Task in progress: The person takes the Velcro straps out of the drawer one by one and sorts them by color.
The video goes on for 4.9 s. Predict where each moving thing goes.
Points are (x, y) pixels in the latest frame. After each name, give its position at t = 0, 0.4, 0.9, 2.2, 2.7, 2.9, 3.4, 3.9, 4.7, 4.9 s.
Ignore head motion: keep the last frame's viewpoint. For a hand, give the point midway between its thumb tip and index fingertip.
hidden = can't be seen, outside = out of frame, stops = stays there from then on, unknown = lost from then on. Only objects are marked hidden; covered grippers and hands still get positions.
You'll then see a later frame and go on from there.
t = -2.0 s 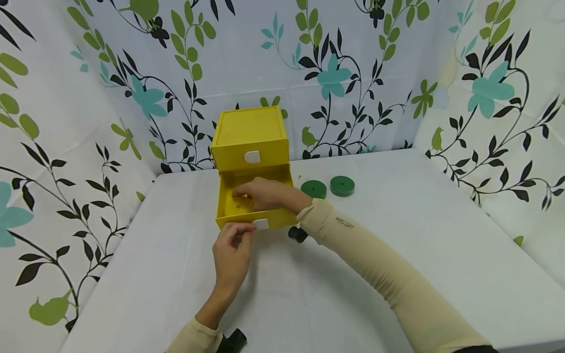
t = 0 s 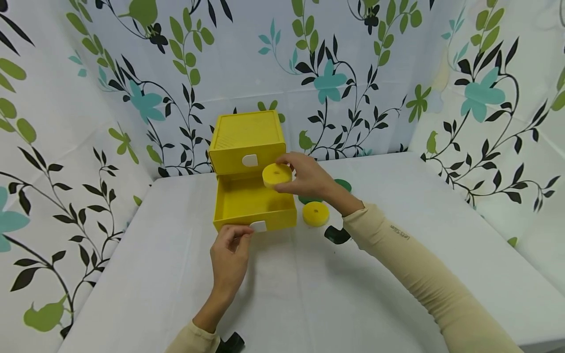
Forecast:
yellow Velcro strap roll: (277, 176) (287, 173) (298, 176) (330, 187) (339, 194) (341, 197) (345, 204) stops
yellow plastic drawer with white handle: (255, 207) (255, 207) (255, 207) (255, 207) (255, 207) (255, 207) (255, 205) (254, 195) (253, 188) (253, 186)
left hand: (246, 232) (247, 233) (245, 234) (246, 233) (246, 233) (245, 233) (246, 230) (246, 215) (244, 197) (245, 194)
right hand: (271, 177) (280, 174) (292, 178) (324, 187) (333, 195) (336, 197) (340, 203) (339, 207) (322, 200) (313, 202)

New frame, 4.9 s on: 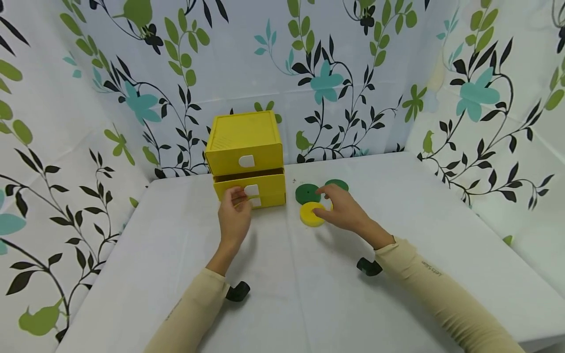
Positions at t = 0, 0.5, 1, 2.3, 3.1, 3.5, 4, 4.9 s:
yellow plastic drawer with white handle: (263, 203) (263, 203) (255, 199) (256, 217) (257, 225) stops
red Velcro strap roll: hidden hidden hidden (274, 213) (268, 221) (269, 220) (274, 206) (299, 200)
left hand: (242, 195) (249, 199) (251, 202) (251, 233) (251, 245) stops
right hand: (310, 202) (295, 204) (287, 204) (275, 204) (267, 227) (266, 224) (269, 211) (292, 204)

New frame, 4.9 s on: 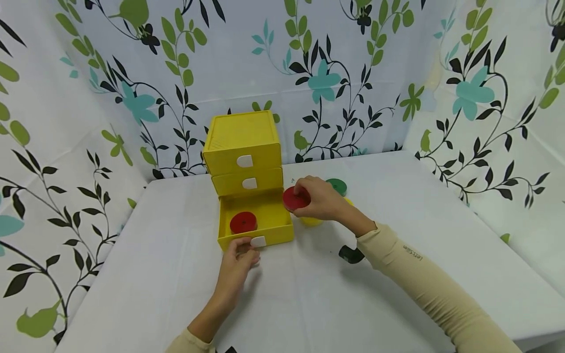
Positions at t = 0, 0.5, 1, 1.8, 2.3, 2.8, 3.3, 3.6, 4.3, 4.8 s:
red Velcro strap roll: (297, 199) (304, 208) (309, 220) (313, 232) (314, 238) stops
right hand: (290, 204) (298, 212) (303, 225) (307, 237) (308, 243) (295, 230) (259, 219) (252, 217) (242, 218) (239, 223)

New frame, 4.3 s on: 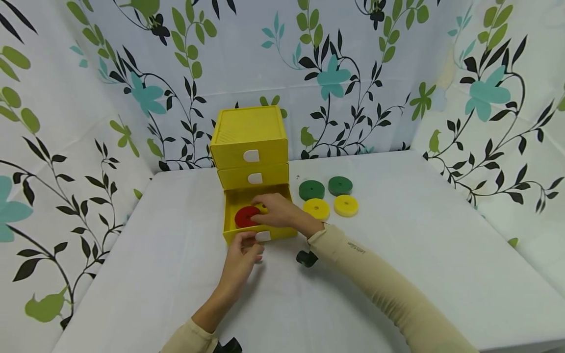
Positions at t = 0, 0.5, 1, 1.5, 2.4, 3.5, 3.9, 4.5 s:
yellow plastic drawer with white handle: (260, 219) (260, 219) (260, 219) (260, 219) (260, 219) (259, 215) (258, 210) (257, 205)
red Velcro strap roll: (247, 217) (247, 216) (248, 215) (255, 202) (287, 193) (322, 199) (335, 203) (344, 215)
left hand: (255, 238) (255, 238) (255, 238) (255, 238) (255, 239) (253, 233) (253, 224) (251, 217)
right hand: (248, 213) (244, 218) (245, 218) (250, 206) (281, 197) (315, 202) (329, 209) (337, 218)

